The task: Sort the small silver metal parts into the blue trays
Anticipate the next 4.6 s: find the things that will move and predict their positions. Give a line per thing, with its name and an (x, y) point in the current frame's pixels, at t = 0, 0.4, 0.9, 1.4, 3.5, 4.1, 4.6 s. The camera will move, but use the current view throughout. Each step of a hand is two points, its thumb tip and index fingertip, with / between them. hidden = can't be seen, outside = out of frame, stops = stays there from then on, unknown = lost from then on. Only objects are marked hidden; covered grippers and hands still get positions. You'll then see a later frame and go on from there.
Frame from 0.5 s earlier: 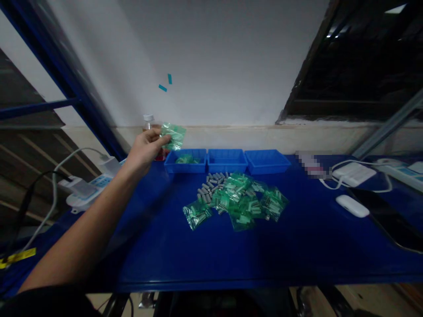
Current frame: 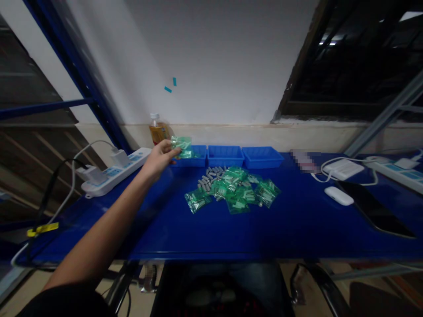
small green plastic bag: (181, 146) (199, 161) (208, 169) (188, 147) (200, 151) hidden hidden
small green plastic bag: (235, 176) (235, 176) (235, 176) (235, 176) (235, 168) (213, 159) (223, 162)
left hand: (183, 149)/(177, 148) (198, 164)/(196, 162) (204, 165)/(207, 171) (189, 144)/(187, 140) (204, 151)/(198, 152) (214, 164)/(215, 164) (217, 159)/(221, 166)

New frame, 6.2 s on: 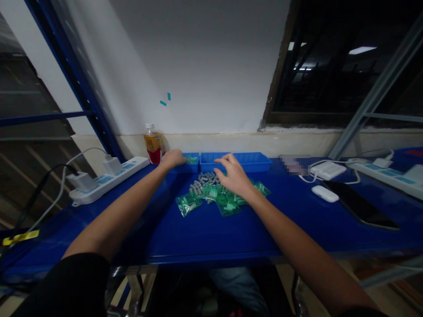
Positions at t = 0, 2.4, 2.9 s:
small green plastic bag: (211, 192) (215, 175) (201, 167)
left hand: (186, 161)/(182, 160) (210, 181)/(210, 182) (203, 172)/(202, 169)
right hand: (215, 170)/(212, 162) (212, 176)/(211, 173) (206, 173)/(205, 174)

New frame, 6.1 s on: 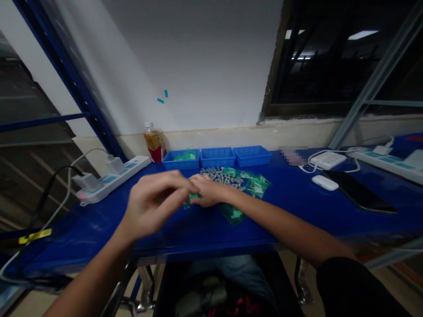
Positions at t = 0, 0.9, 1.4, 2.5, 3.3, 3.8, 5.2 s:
small green plastic bag: (192, 198) (204, 173) (191, 158) (188, 154) hidden hidden hidden
small green plastic bag: (231, 174) hidden hidden (228, 170) (202, 169) (210, 161) hidden
left hand: (186, 174)/(191, 176) (207, 176)/(211, 171) (189, 154)/(188, 160) (191, 151)/(184, 150) (205, 161)/(208, 172) (211, 165)/(213, 165) (215, 180)/(215, 171)
right hand: (192, 201)/(180, 189) (210, 160)/(207, 171) (205, 172)/(199, 165) (226, 167)/(226, 167) (210, 171)/(206, 171) (215, 160)/(212, 166) (219, 175)/(219, 169)

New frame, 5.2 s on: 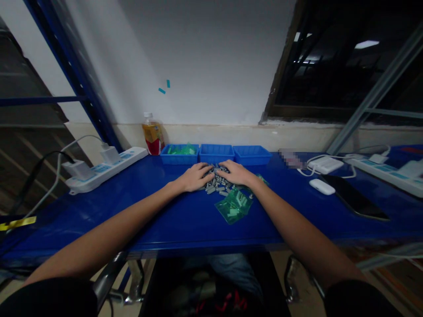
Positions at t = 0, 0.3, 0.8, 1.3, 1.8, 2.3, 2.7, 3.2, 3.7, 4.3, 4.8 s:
small silver metal cylinder: hidden hidden hidden hidden (202, 167) (208, 163) (207, 162) (208, 160) (208, 160) (208, 162) (220, 153)
left hand: (214, 176)/(214, 167) (214, 181)/(215, 172) (195, 172)/(204, 170) (192, 176)/(196, 176) (203, 163)/(204, 160) (207, 167)/(209, 162) (206, 162)/(207, 168) (206, 162)/(208, 165) (207, 165)/(209, 163) (206, 165)/(208, 162) (200, 166)/(204, 167)
right hand: (218, 172)/(219, 166) (216, 174)/(216, 169) (209, 175)/(206, 168) (208, 179)/(206, 173) (208, 169)/(206, 165) (212, 162)/(214, 168) (209, 165)/(209, 166) (209, 165)/(208, 162) (210, 163)/(210, 166) (212, 161)/(211, 166) (220, 154)/(220, 155)

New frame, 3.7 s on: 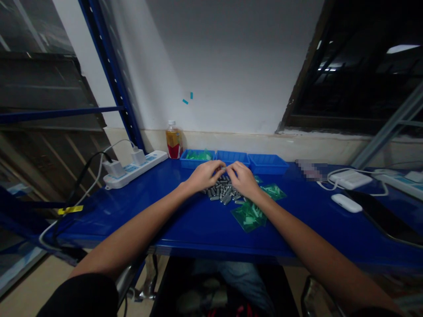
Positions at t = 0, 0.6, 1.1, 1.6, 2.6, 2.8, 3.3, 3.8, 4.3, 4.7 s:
small silver metal cylinder: (225, 167) (226, 169) (236, 161) hidden hidden hidden hidden hidden hidden hidden
small silver metal cylinder: hidden hidden hidden hidden hidden (208, 178) (219, 173) (233, 155) hidden hidden
small silver metal cylinder: hidden hidden hidden hidden hidden hidden hidden (213, 184) (215, 171) (233, 160)
left hand: (224, 171)/(226, 170) (224, 172)/(225, 169) (216, 172)/(220, 173) (213, 179)/(216, 175) (208, 180)/(211, 179) (208, 179)/(208, 178) (218, 171)/(215, 178) (211, 185)/(211, 186) (213, 173)/(214, 175) (214, 177)/(216, 178)
right hand: (227, 170)/(227, 173) (230, 168)/(228, 173) (237, 162)/(237, 163) (236, 159)/(236, 158) (225, 173)/(224, 172) (223, 175)/(221, 174) (221, 175)/(221, 172) (230, 157)/(232, 157) (217, 177)/(217, 172) (231, 161)/(232, 165)

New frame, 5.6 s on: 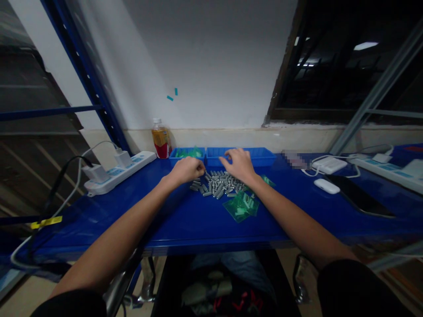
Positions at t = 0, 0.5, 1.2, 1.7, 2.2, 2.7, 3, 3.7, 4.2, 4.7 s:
small silver metal cylinder: (204, 170) (213, 161) hidden hidden hidden hidden hidden hidden hidden hidden
small silver metal cylinder: hidden hidden (214, 174) (215, 161) (214, 159) (226, 150) hidden hidden hidden hidden
small silver metal cylinder: hidden hidden hidden hidden hidden hidden (214, 185) (211, 163) (247, 151) hidden
left hand: (201, 172)/(204, 173) (207, 166)/(211, 166) (213, 175)/(214, 175) (216, 165)/(210, 166) (215, 161)/(212, 161) (213, 177)/(217, 177) (213, 188)/(216, 189) (209, 166)/(209, 166) (212, 193)/(217, 192) (215, 179)/(216, 179)
right hand: (222, 159)/(226, 158) (216, 159)/(218, 161) (252, 152)/(252, 153) (217, 163)/(212, 164) (217, 161)/(215, 163) (227, 161)/(222, 153) (228, 166)/(219, 161) (215, 169)/(211, 165) (244, 151)/(245, 154) (232, 155)/(230, 156)

